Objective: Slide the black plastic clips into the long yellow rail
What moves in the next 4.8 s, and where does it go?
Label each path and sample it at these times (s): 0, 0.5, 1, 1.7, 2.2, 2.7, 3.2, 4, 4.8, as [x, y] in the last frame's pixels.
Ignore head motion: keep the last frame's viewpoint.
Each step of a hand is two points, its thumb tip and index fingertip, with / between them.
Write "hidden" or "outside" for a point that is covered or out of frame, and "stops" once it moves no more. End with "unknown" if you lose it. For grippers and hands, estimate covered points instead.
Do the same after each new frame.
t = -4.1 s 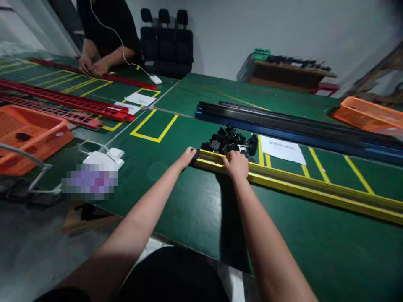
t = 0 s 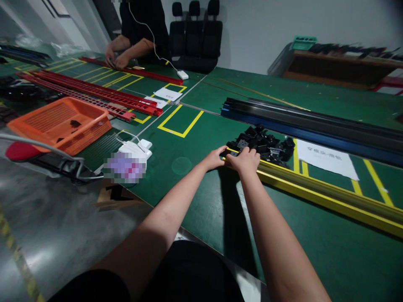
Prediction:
black plastic clip: [234, 154] hidden hidden hidden hidden [297, 176] [306, 181] [306, 182] [309, 182]
right hand: [229, 155]/[244, 152] [250, 164]/[270, 160] [264, 169]/[283, 165] [262, 167]/[278, 167] [265, 167]/[272, 166] [289, 177]/[300, 173] [301, 178]/[310, 177] stops

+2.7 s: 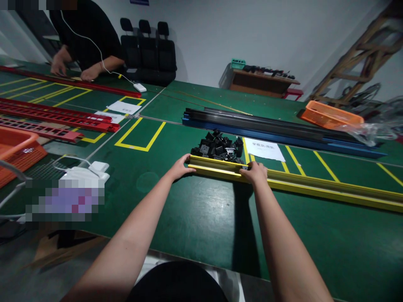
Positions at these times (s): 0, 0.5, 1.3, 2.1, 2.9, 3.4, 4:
black plastic clip: [247, 168] [252, 171] [252, 172] [254, 172] [261, 171] [265, 172] [270, 175]
left hand: [195, 171]/[192, 155] [196, 171]/[192, 155] [195, 171]/[191, 154] [195, 171]/[191, 155] [195, 171]/[192, 155] [195, 171]/[193, 157] [189, 148]/[187, 148]
right hand: [242, 170]/[249, 165] [249, 169]/[255, 167] [252, 171]/[254, 166] [250, 170]/[254, 167] [262, 175]/[255, 166] [254, 170]/[250, 163] [240, 165]/[237, 165]

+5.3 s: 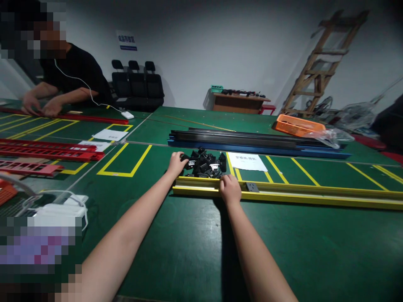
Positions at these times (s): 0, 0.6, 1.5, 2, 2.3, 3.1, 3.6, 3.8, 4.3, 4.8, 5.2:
black plastic clip: [184, 157] [172, 181] [172, 183] [172, 182] [173, 182] [179, 181] [187, 181] [187, 181] [185, 180] [187, 180] [214, 182]
left hand: [187, 160]/[185, 155] [169, 176]/[171, 176] [172, 177]/[172, 178] [172, 177]/[173, 178] [173, 177]/[174, 178] [167, 180]/[175, 179] [178, 180]/[176, 173] [174, 180]/[178, 174] stops
right hand: [223, 181]/[221, 182] [223, 181]/[222, 182] [223, 181]/[221, 181] [224, 181]/[222, 181] [224, 181]/[222, 182] [223, 180]/[222, 182] [223, 180]/[222, 181] [213, 179]/[214, 179] [182, 180]/[188, 175] [185, 181]/[192, 173] [211, 183]/[220, 175]

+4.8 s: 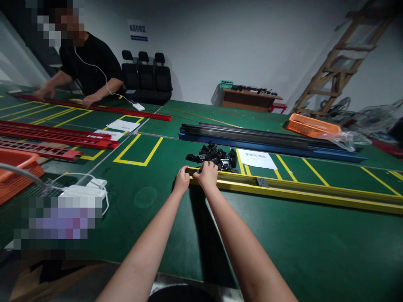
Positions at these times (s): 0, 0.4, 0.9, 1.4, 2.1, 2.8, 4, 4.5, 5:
black plastic clip: [199, 172] [226, 176] [255, 180] [267, 182] stops
black plastic clip: hidden hidden hidden hidden [192, 156] [180, 155] [179, 173] [179, 175] [176, 171]
left hand: [186, 174]/[189, 166] [186, 174]/[189, 167] [186, 174]/[189, 167] [186, 174]/[189, 167] [192, 160]/[194, 152] [182, 155]/[182, 152] [178, 176]/[179, 171] [180, 177]/[181, 173] [176, 173]/[176, 168]
right hand: [197, 173]/[204, 166] [222, 177]/[231, 170] [253, 181]/[267, 177] [262, 182]/[273, 179] [232, 178]/[229, 173] stops

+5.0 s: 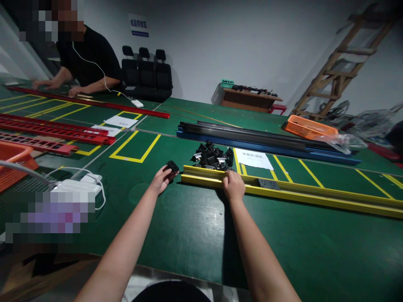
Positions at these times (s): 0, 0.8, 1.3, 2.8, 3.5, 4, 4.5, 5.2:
black plastic clip: [172, 169] [173, 171] [176, 170] stops
left hand: [171, 170]/[172, 165] [172, 162]/[173, 166] [178, 165]/[178, 164] [181, 164]/[182, 168] [181, 165]/[182, 169] [182, 165]/[182, 169] [181, 165]/[183, 169] [190, 176]/[176, 165]

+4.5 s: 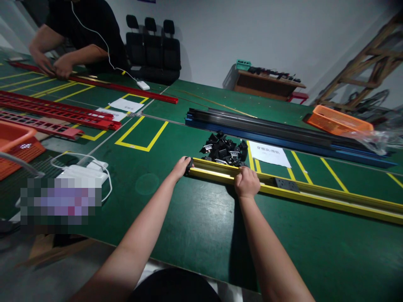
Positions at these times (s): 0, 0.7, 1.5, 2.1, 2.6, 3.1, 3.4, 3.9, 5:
black plastic clip: [188, 165] [187, 163] [191, 163] [196, 164] [199, 165] [199, 165] [200, 165] [197, 163] [259, 179]
left hand: [191, 157]/[192, 162] [201, 171]/[185, 157] [200, 172]/[188, 156] [201, 171]/[192, 161] [199, 170]/[197, 164] [203, 177]/[196, 157] [200, 175]/[195, 157] [199, 172]/[195, 157] [199, 169]/[195, 157]
right hand: [240, 174]/[238, 168] [240, 174]/[238, 168] [240, 174]/[238, 169] [240, 174]/[238, 169] [239, 174]/[238, 169] [237, 171]/[238, 168] [202, 166]/[204, 161] [197, 163]/[202, 157] [254, 177]/[264, 172]

